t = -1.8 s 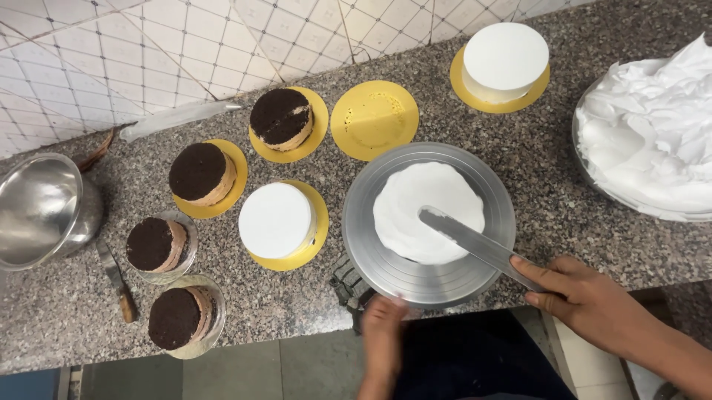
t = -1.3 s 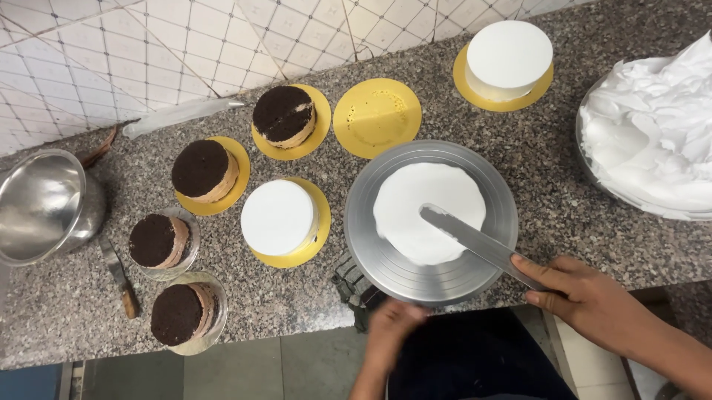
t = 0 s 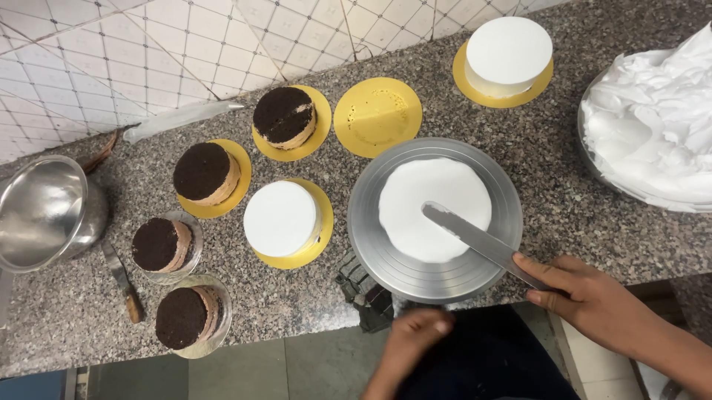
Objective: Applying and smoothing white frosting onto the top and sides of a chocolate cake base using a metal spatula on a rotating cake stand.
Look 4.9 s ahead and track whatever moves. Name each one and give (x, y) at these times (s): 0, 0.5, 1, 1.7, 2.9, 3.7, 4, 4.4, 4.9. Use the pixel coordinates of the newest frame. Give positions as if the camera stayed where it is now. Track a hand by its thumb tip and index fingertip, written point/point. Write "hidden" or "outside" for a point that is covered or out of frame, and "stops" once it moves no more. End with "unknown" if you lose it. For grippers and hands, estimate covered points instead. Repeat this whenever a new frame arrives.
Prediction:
long metal spatula with black handle: (492, 249) (493, 249) (480, 248) (660, 276) (681, 289) outside outside outside outside
round metal rotating cake stand: (435, 220) (435, 220) (432, 216) (423, 219) stops
left hand: (442, 323)/(444, 318) (394, 292)/(401, 293) (457, 331)/(459, 323) (415, 296)/(415, 290) (404, 291)/(410, 287) stops
right hand: (528, 299)/(515, 256) (527, 299)/(515, 257) (519, 299)/(506, 257) (660, 321)/(686, 293) (711, 338)/(698, 322) outside outside outside outside

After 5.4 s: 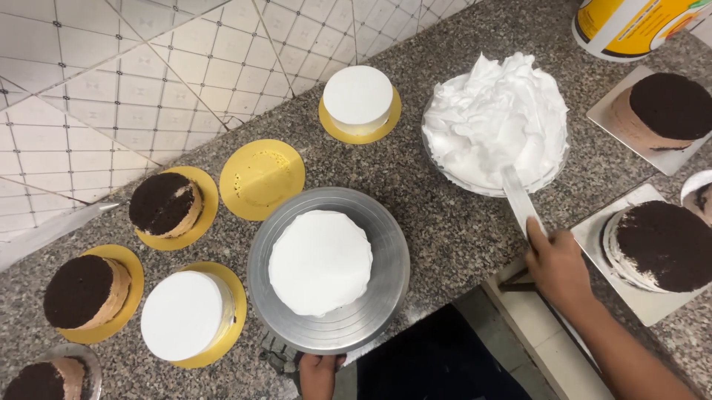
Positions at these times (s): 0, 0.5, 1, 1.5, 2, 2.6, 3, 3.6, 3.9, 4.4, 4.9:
long metal spatula with black handle: (525, 211) (526, 262) (567, 197) (532, 201) (387, 224) (272, 284) (278, 299) (256, 281) (255, 284) (259, 287) (279, 340)
round metal rotating cake stand: (328, 270) (325, 273) (323, 271) (325, 269) (324, 270) (311, 279) (309, 281) (311, 281) (309, 285) (308, 290) (314, 286)
cake with rough white frosting: (320, 262) (320, 262) (320, 262) (320, 262) (320, 262) (304, 254) (306, 254) (306, 262) (302, 267) (298, 268) (311, 264)
left hand: (331, 344)/(336, 340) (330, 344)/(336, 339) (329, 344)/(333, 340) (328, 344)/(333, 341) (330, 353)/(335, 338) (310, 352)/(312, 336) (286, 348)/(289, 333) (324, 355)/(329, 347) (323, 358)/(328, 350) (305, 364)/(309, 352) (313, 366)/(315, 353)
right hand: (533, 250)/(535, 219) (541, 277)/(531, 267) (592, 206)/(602, 205) (553, 208)/(552, 205) (435, 208)/(412, 204) (306, 320)/(287, 315) (305, 327)/(282, 327) (291, 325)/(277, 317) (288, 323)/(270, 321) (297, 326)/(287, 324) (324, 321)/(298, 324)

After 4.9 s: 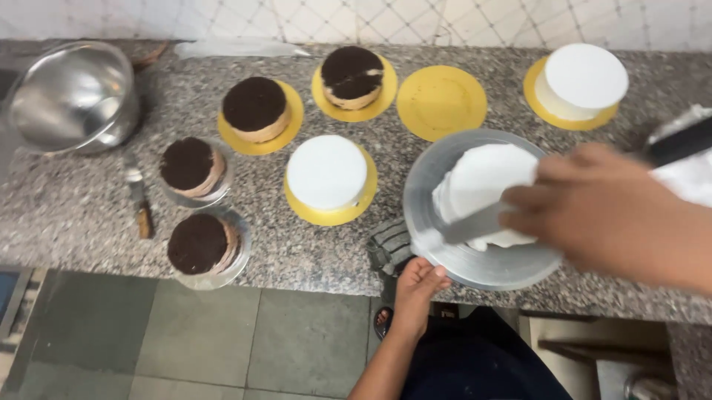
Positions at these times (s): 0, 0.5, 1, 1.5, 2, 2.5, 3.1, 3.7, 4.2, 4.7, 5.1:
long metal spatula with black handle: (489, 220) (708, 311) (710, 379) outside outside outside (572, 198) (560, 170) (533, 149) (534, 192) (527, 183)
cake with rough white frosting: (492, 191) (504, 207) (504, 207) (504, 207) (504, 207) (504, 207) (504, 183) (493, 187) (478, 195) (492, 187) (489, 186)
left hand: (439, 269)/(441, 262) (436, 275)/(437, 270) (429, 269)/(426, 261) (428, 270)/(424, 262) (425, 270)/(423, 261) (429, 269)/(428, 263) (450, 270)/(450, 263) (453, 271)/(455, 267) (465, 279)/(467, 275) (446, 274)/(447, 266) (443, 271)/(442, 261)
right hand: (558, 231)/(522, 218) (673, 343)/outside outside/(711, 383) outside outside outside (575, 249)/(540, 232) (546, 237)/(530, 217) (521, 217)/(508, 200) (535, 242)/(524, 225) (541, 237)/(523, 221)

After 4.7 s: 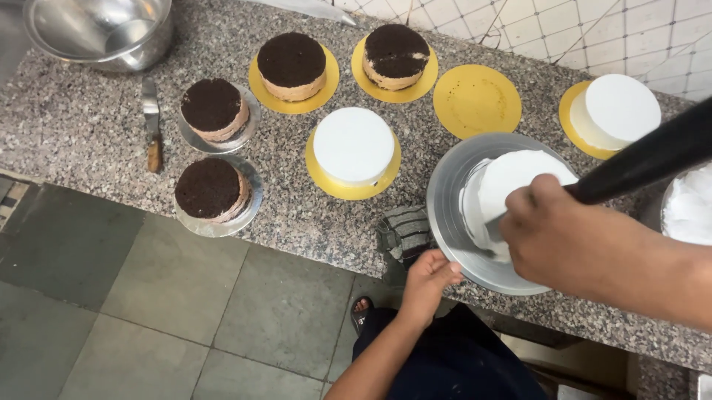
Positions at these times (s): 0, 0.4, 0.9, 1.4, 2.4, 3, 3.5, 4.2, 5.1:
long metal spatula with black handle: (581, 192) (574, 182) (650, 174) outside outside outside (553, 192) (615, 166) (584, 147)
round metal rotating cake stand: (510, 213) (511, 215) (507, 212) (508, 216) (489, 219) (507, 222) (520, 211) stops
cake with rough white frosting: (518, 189) (516, 187) (513, 192) (529, 208) (529, 208) (529, 208) (529, 191) (519, 188) (508, 194)
left hand: (457, 264)/(458, 257) (454, 261)/(454, 252) (457, 264)/(454, 257) (445, 264)/(444, 255) (428, 261)/(425, 253) (437, 256)/(435, 247) (456, 254)/(459, 251) (461, 259)/(464, 256) (465, 262)/(468, 258)
right hand: (570, 241)/(562, 223) (577, 238)/(562, 219) (579, 236)/(553, 217) (697, 341)/outside outside outside (626, 222)/(581, 196) (582, 225)/(569, 207) (565, 215)/(566, 202)

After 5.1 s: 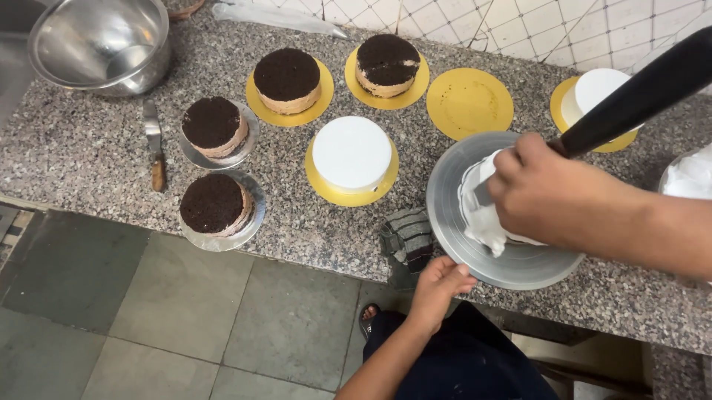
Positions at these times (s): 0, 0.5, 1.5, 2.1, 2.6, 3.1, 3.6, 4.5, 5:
long metal spatula with black handle: (565, 146) (578, 177) outside outside outside outside (644, 178) (578, 165) (578, 185)
round metal rotating cake stand: (510, 210) (511, 210) (510, 216) (496, 220) (496, 218) (510, 219) (512, 210) stops
cake with rough white frosting: (498, 194) (513, 186) (528, 205) (536, 207) (536, 207) (536, 207) (521, 185) (508, 192) (519, 186)
left hand: (461, 264)/(464, 259) (455, 258)/(454, 250) (453, 269)/(452, 258) (437, 262)/(434, 252) (436, 262)/(433, 252) (440, 257)/(437, 248) (461, 262)/(462, 255) (470, 266)/(470, 262) (467, 267)/(469, 261)
right hand: (552, 212)/(552, 200) (565, 227)/(563, 213) outside outside outside outside (597, 237)/(559, 217) (574, 220)/(576, 209) (561, 230)/(560, 217)

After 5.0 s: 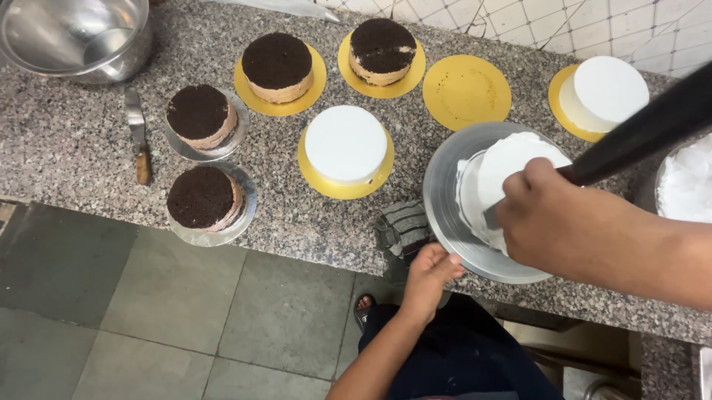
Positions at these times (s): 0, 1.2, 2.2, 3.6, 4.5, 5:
long metal spatula with black handle: (573, 173) (576, 157) (561, 140) (559, 192) (556, 209) (561, 218)
cake with rough white frosting: (512, 176) (500, 186) (493, 191) (512, 180) (516, 185) (518, 189)
left hand: (459, 257)/(461, 252) (465, 267)/(463, 259) (466, 269)/(465, 262) (452, 255)/(442, 232) (469, 261)/(454, 235) (445, 238)/(435, 220)
right hand: (555, 219)/(554, 206) (553, 213)/(546, 200) (543, 196)/(540, 181) (546, 239)/(546, 224) (552, 257)/(550, 235) (559, 266)/(555, 239)

